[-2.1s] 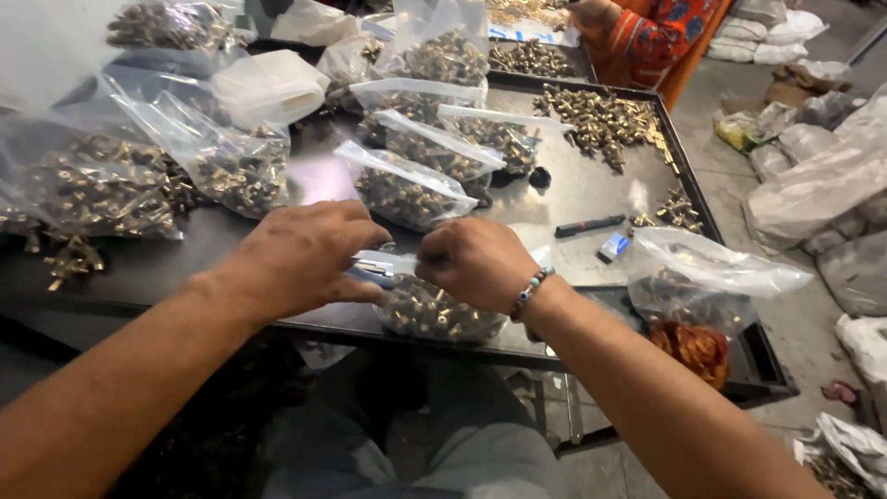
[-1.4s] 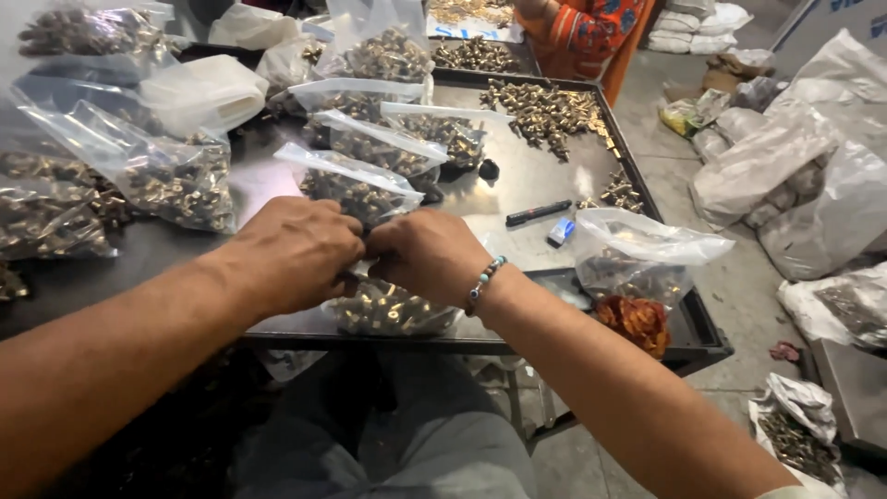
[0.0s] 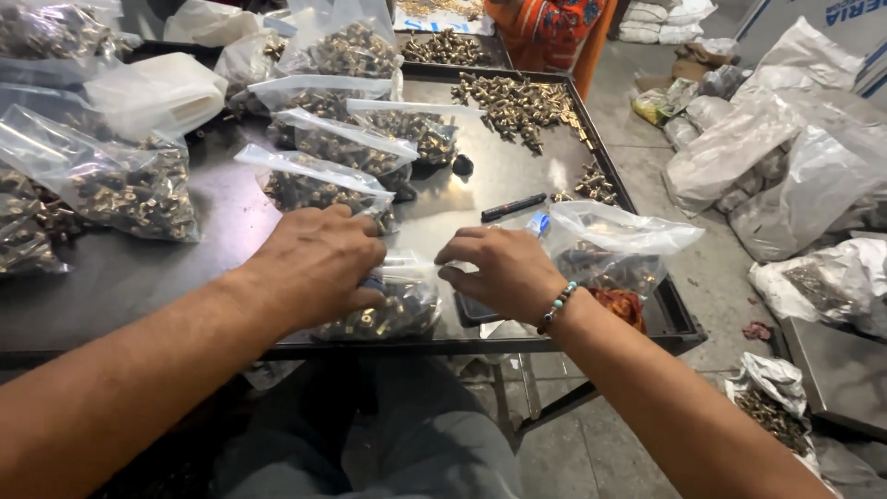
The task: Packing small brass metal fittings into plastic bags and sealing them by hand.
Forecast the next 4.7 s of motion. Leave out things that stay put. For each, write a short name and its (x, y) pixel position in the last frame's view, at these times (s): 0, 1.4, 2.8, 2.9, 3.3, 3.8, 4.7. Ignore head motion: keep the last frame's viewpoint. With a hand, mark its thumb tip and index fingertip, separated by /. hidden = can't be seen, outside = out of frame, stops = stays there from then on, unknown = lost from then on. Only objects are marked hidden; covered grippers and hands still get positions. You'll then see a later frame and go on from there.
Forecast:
blue stapler: (371, 283) (395, 284) (195, 281) (194, 296) (194, 296) (189, 298) (99, 329)
clear bag of brass fittings: (385, 302) (380, 306) (318, 299) (311, 292) (271, 233) (213, 225) (156, 136)
sealed clear bag of brass fittings: (322, 187) (322, 187) (322, 187) (322, 187) (322, 187) (322, 187) (294, 176)
left hand: (377, 304)/(367, 265) (399, 306)/(387, 268) (227, 288)/(188, 265) (219, 298)/(185, 276) (222, 300)/(184, 275) (202, 301)/(169, 275) (44, 167)/(52, 183)
right hand: (441, 276)/(443, 265) (440, 274)/(441, 268) (355, 351)/(343, 243) (348, 348)/(337, 237) (292, 295)/(305, 202) (274, 294)/(224, 204) (176, 177)/(158, 124)

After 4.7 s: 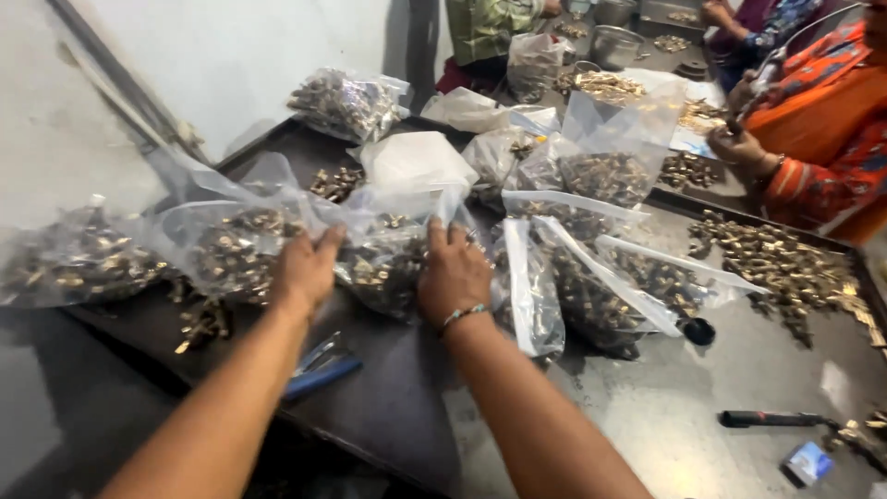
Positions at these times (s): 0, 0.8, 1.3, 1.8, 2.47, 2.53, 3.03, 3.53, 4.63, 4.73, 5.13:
clear bag of brass fittings: (450, 243) (467, 270) stops
clear bag of brass fittings: (384, 261) (481, 405) (568, 465) (576, 478) (550, 469) (549, 462) (570, 474) outside (580, 497) (577, 489) (564, 491)
left hand: (342, 228)/(336, 236) (475, 436)/(488, 438) outside/(537, 476) outside/(566, 438) (449, 413)/(477, 388) (457, 402)/(466, 376) (485, 474)/(478, 438) outside (521, 445)/(518, 416) (515, 428)/(514, 412) (496, 401)/(506, 402)
right hand: (433, 267)/(440, 217) (511, 380)/(502, 364) (619, 465)/(622, 438) (734, 455)/(745, 447) outside/(638, 462) outside/(650, 484) outside/(751, 473) outside outside outside outside

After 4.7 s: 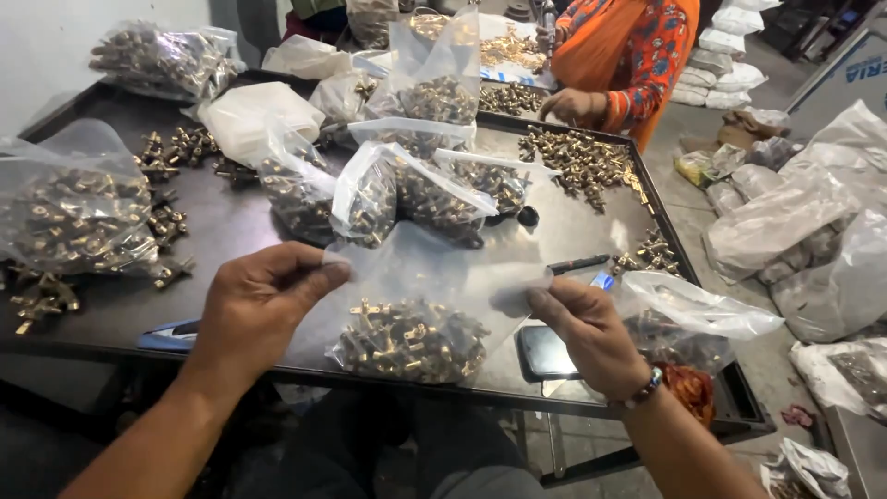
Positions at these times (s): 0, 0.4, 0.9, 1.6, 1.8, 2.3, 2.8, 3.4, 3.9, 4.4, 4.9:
clear bag of brass fittings: (413, 322) (411, 332) (429, 325) (431, 327) (429, 328) (425, 338) (436, 345) (442, 349) stops
left hand: (341, 278)/(342, 271) (329, 271)/(341, 272) (351, 251)/(363, 253) (355, 244)/(352, 243) (382, 319)/(396, 289) (357, 299)/(352, 289) (411, 313)/(409, 294) (404, 320)/(394, 312) (403, 320)/(390, 310) (399, 322)/(394, 305) (421, 331)/(414, 318)
right hand: (535, 296)/(511, 294) (513, 318)/(498, 327) (558, 275)/(552, 276) (548, 298)/(549, 291) (541, 315)/(530, 300) (508, 322)/(496, 288) (523, 316)/(525, 307) (452, 319)/(452, 308) (454, 334)/(473, 314) (491, 338)/(488, 313) (498, 335)/(487, 309)

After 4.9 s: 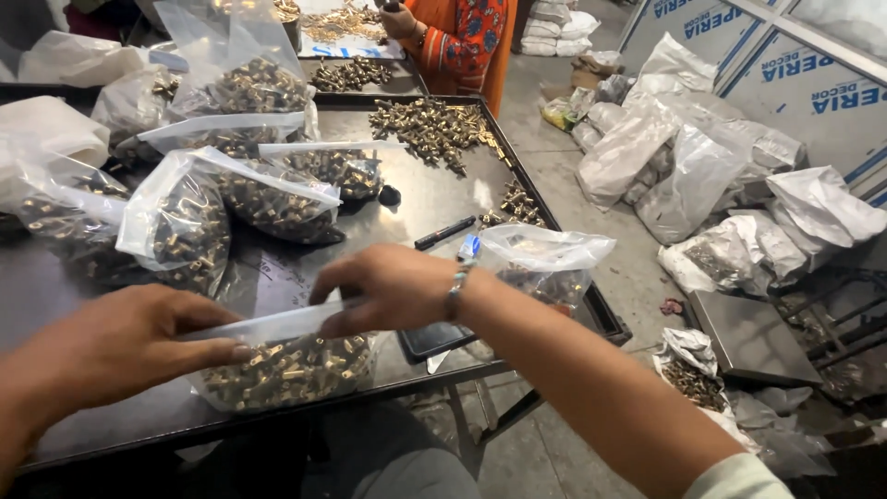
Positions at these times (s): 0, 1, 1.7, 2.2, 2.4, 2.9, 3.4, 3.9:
blue stapler: hidden hidden hidden hidden hidden outside outside (223, 353)
left hand: (248, 349)/(248, 335) (246, 344)/(238, 308) (255, 352)/(256, 334) (214, 372)/(221, 344) (127, 361)/(102, 339) (26, 424)/outside (41, 392)/(28, 362) (234, 380)/(236, 305)
right hand: (328, 332)/(318, 306) (303, 321)/(306, 314) (302, 340)/(295, 328) (285, 345)/(283, 339) (279, 347)/(286, 339) stops

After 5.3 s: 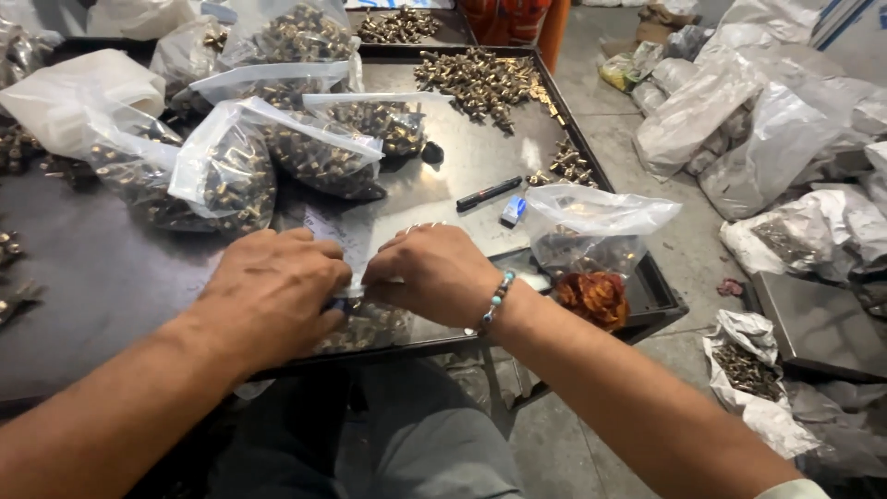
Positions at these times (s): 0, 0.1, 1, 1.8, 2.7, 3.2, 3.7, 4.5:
blue stapler: (337, 301) (330, 298) (414, 285) (94, 326) (60, 347) stops
clear bag of brass fittings: (356, 319) (358, 316) (373, 322) (233, 305) outside stops
clear bag of brass fittings: hidden hidden hidden outside outside outside (174, 276) (298, 293)
left hand: (336, 323)/(337, 285) (335, 320)/(336, 286) (415, 312)/(405, 274) (129, 329)/(84, 309) outside outside (1, 52)/outside (164, 300)/(138, 290)
right hand: (372, 296)/(377, 285) (382, 294)/(376, 279) (436, 283)/(439, 272) (330, 355)/(332, 276) (74, 309)/(75, 208) (152, 394)/(163, 336) (254, 293)/(270, 224) (366, 258)/(360, 251)

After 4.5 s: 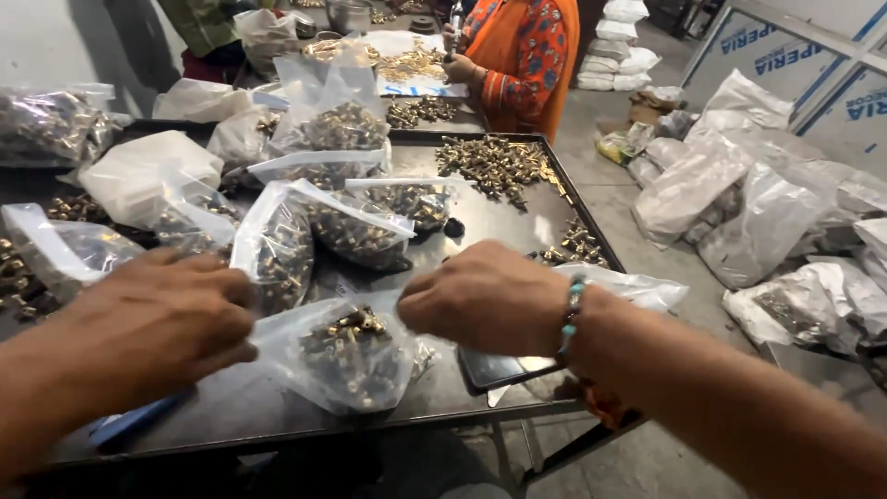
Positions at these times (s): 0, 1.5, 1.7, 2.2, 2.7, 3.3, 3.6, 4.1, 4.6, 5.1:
clear bag of brass fittings: (346, 355) (337, 345) (322, 341) (334, 334) (353, 384) (350, 394) (350, 338) (340, 363) (337, 354) (340, 366)
left hand: (244, 364)/(220, 354) (228, 392)/(257, 349) (196, 365)/(223, 311) (233, 320)/(215, 314) (220, 442)/(208, 435) (231, 484)/(203, 463) (241, 276)/(259, 263) (209, 304)/(190, 308) (204, 326)/(195, 317) (231, 351)/(218, 336)
right hand: (427, 330)/(422, 323) (390, 341)/(371, 331) (394, 321)/(381, 311) (443, 300)/(442, 300) (463, 440)/(457, 435) (468, 437)/(451, 428) (446, 272)/(445, 275) (445, 291)/(441, 292) (437, 296)/(439, 282) (442, 326)/(436, 311)

